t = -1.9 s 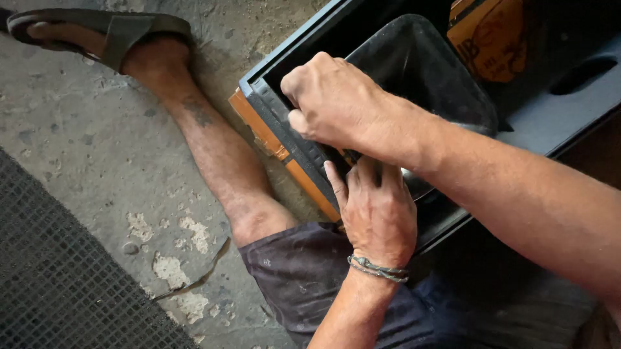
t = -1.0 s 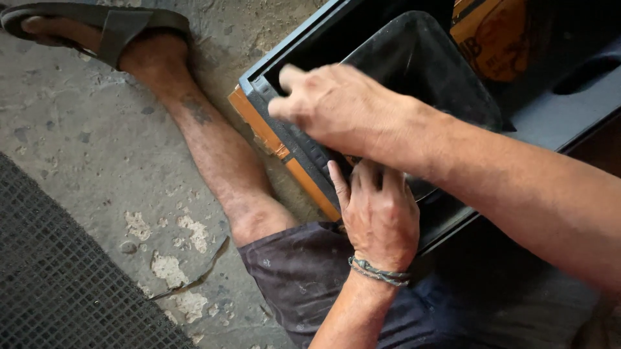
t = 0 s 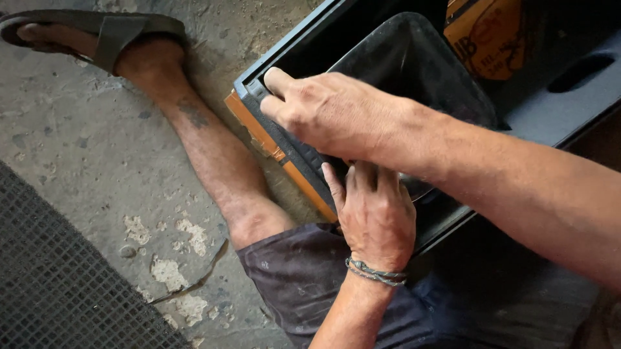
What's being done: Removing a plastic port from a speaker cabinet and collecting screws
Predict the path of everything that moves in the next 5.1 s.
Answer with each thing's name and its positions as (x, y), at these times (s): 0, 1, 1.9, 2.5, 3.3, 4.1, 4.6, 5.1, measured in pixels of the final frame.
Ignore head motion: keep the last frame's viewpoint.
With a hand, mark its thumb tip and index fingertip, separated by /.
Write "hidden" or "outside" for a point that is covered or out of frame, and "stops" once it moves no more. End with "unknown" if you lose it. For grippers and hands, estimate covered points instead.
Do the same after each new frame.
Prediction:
black plastic horn-shaped port: (408, 107) (406, 106) (413, 107) (406, 105) (411, 109) (419, 114) stops
left hand: (395, 181)/(389, 155) (392, 180)/(385, 157) (405, 182)/(387, 154) (393, 175)/(383, 153) (397, 177)/(357, 143) (402, 169)/(372, 135) stops
right hand: (294, 115)/(289, 112) (299, 113)/(312, 114) (302, 109)/(312, 94) (310, 92)/(316, 87) (299, 116)/(307, 116) (328, 129)/(328, 129) (315, 118)/(326, 114) (324, 126)/(320, 128)

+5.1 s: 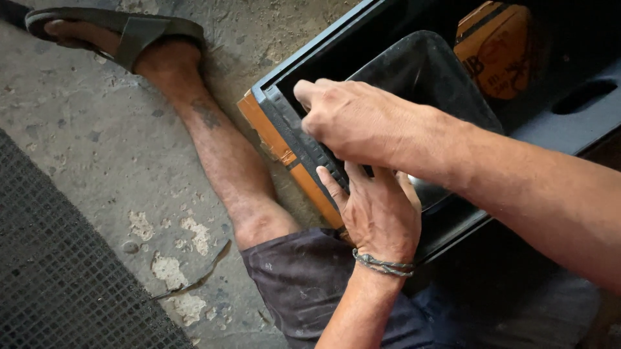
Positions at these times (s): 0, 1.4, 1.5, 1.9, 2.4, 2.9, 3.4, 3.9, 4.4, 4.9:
left hand: (401, 175)/(376, 146) (400, 175)/(371, 143) (398, 174)/(374, 149) (402, 174)/(376, 148) (399, 180)/(377, 156) (394, 178)/(374, 146) (401, 181)/(378, 150) (397, 182)/(390, 151) (393, 179)/(375, 155) (390, 179)/(373, 146)
right hand: (332, 131)/(328, 133) (321, 129)/(323, 131) (321, 140)/(331, 134) (322, 133)/(328, 134) (318, 132)/(317, 137) (336, 130)/(317, 120) (320, 113)/(300, 108) (332, 132)/(319, 126) (316, 130)/(323, 129) (332, 81)/(299, 91)

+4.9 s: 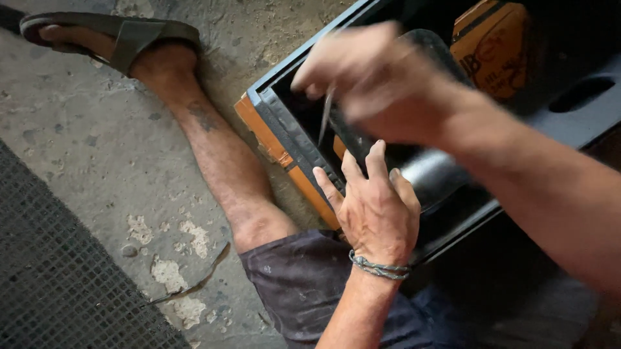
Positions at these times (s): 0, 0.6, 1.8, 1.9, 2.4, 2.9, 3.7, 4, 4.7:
L-shaped metal wrench: (326, 114) hidden (317, 50) (316, 54) (311, 76) (307, 96) (318, 117) (320, 114) (323, 105)
left hand: (394, 176)/(378, 142) (392, 174)/(382, 138) (396, 174)/(377, 143) (394, 175)/(379, 146) (395, 177)/(379, 151) (391, 175)/(377, 152) (392, 177)/(376, 151) (393, 180)/(376, 150) (396, 179)/(373, 155)
right hand: (339, 76)/(306, 86) (445, 88)/(461, 71) (292, 60)/(285, 61) (294, 74)/(292, 82) (300, 89)/(301, 95) (309, 105)/(300, 90) (333, 121)/(307, 105) (325, 116)/(323, 119) (317, 116)/(315, 112)

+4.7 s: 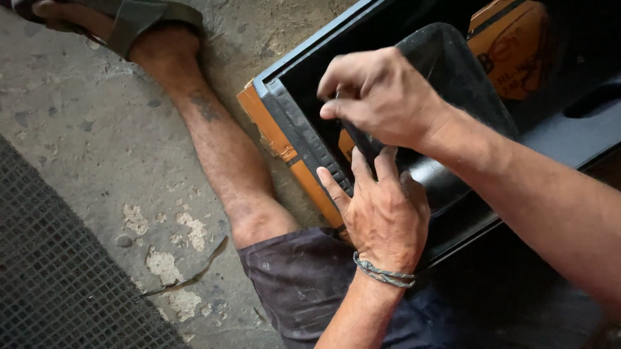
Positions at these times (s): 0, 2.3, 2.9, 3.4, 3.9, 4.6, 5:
black plastic horn-shaped port: (429, 120) (410, 152) (569, 276) outside outside outside outside
L-shaped metal wrench: (338, 99) outside outside stops
left hand: (410, 178)/(387, 153) (376, 184)/(345, 166) outside/(502, 288) outside/(558, 334) outside outside outside
right hand: (329, 110)/(327, 106) outside outside outside outside outside outside

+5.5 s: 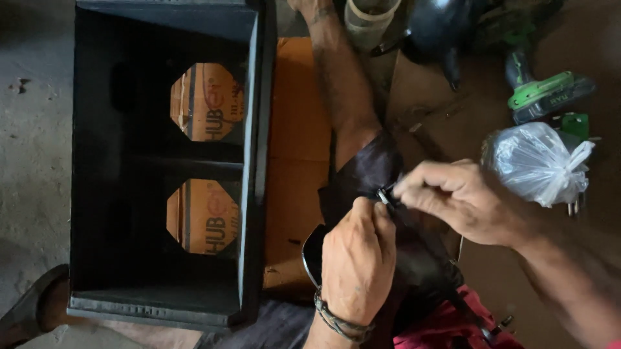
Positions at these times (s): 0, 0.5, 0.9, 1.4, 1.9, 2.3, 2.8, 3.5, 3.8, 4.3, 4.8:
black plastic horn-shaped port: (398, 267) (396, 265) (392, 265) (392, 264) (390, 262) (396, 263) (416, 243) (391, 251) (397, 257) (410, 277) (414, 300)
dark bolt: (398, 206) (398, 204) (398, 204) (397, 203) (398, 202) (379, 215) hidden hidden hidden hidden (467, 119)
dark bolt: (294, 241) (294, 241) (294, 241) (294, 241) (294, 241) (294, 241) (294, 241) (294, 241) (294, 241) (322, 223) (374, 190)
left hand: (382, 213)/(375, 226) (384, 207)/(381, 231) (383, 208)/(381, 236) (380, 206)/(376, 237) (381, 210)/(380, 225) (371, 226)/(374, 228) (385, 210)/(355, 171) (429, 239)/(419, 242) (403, 226)/(398, 219) (309, 252)/(300, 239) (381, 197)/(384, 177)
right hand: (405, 200)/(399, 197) (421, 219)/(417, 205) (419, 225)/(407, 183) (418, 198)/(402, 186) (424, 203)/(424, 191) (420, 199)/(412, 197) (456, 155)/(451, 153) (442, 185)/(427, 190) (432, 202)/(427, 211) (427, 214)/(423, 208) (454, 294)/(458, 297)

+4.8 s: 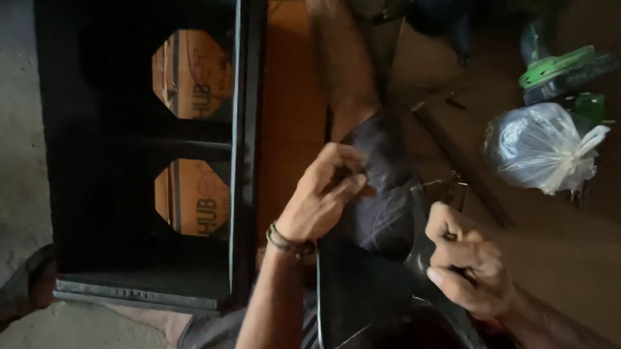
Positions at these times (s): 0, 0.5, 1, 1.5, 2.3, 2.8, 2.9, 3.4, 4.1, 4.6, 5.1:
black plastic horn-shaped port: (393, 286) (387, 271) (380, 249) stops
dark bolt: (351, 174) hidden hidden hidden (409, 196) (410, 195) (409, 193) (409, 197) (411, 194) (409, 195) (416, 193)
small metal nut: hidden hidden hidden hidden (415, 198) (419, 195) (420, 195) (422, 195) (425, 196) (429, 196) (434, 196)
left hand: (361, 182)/(365, 161) (387, 216)/(376, 209) (389, 207)/(381, 192) (389, 202)/(385, 194) (391, 200)/(387, 197) (395, 199)/(390, 197) (392, 193)/(388, 193) (394, 200)/(391, 197) (393, 196)/(388, 193) stops
right hand: (433, 281)/(438, 283) (415, 289)/(422, 284) (402, 193)/(430, 201) (408, 195)/(426, 204) (481, 185)/(430, 216) (418, 200)/(448, 219) (514, 217)/(459, 238) (420, 205)/(437, 216) (472, 209)/(445, 202) (428, 211)/(429, 206) (454, 180)/(458, 208)

